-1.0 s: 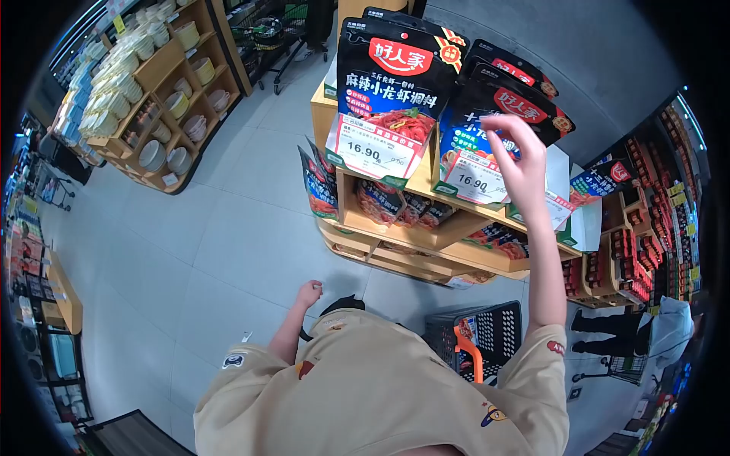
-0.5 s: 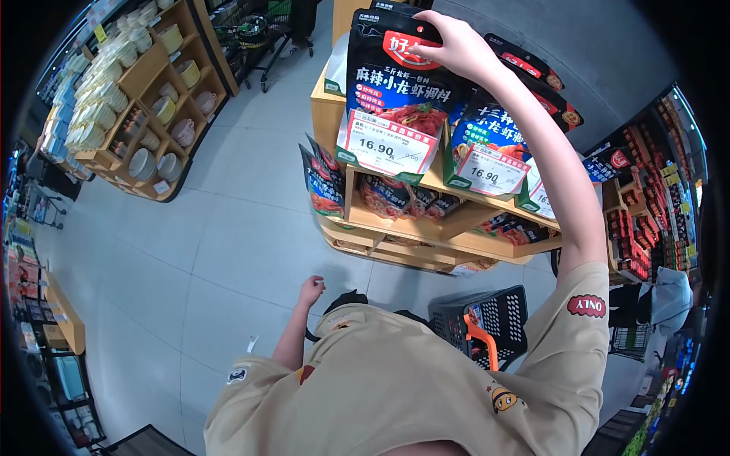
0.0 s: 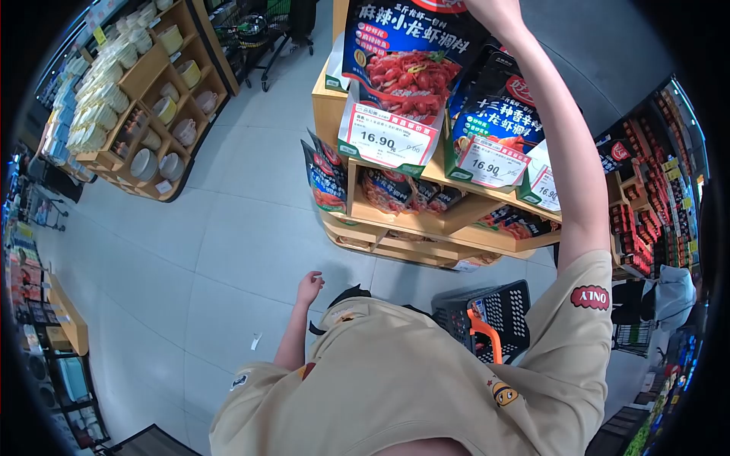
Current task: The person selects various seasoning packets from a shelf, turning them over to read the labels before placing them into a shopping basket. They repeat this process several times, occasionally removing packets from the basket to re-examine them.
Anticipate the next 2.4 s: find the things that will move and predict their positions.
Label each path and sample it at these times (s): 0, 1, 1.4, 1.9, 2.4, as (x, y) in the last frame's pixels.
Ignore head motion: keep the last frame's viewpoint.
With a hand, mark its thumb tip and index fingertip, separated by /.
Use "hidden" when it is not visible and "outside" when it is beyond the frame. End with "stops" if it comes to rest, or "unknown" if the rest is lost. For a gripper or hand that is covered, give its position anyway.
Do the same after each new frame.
black and blue spicy crayfish seasoning packet: (411, 30) (469, 163) (478, 187) (494, 219) (483, 219)
left hand: (320, 279)/(321, 274) (408, 232)/(411, 203) (435, 243)/(436, 223) (455, 260)/(457, 247) (447, 259)/(448, 243)
right hand: outside (522, 87)/(525, 86) (556, 199)/(549, 183) (480, 286)/(494, 266) (474, 283)/(486, 266)

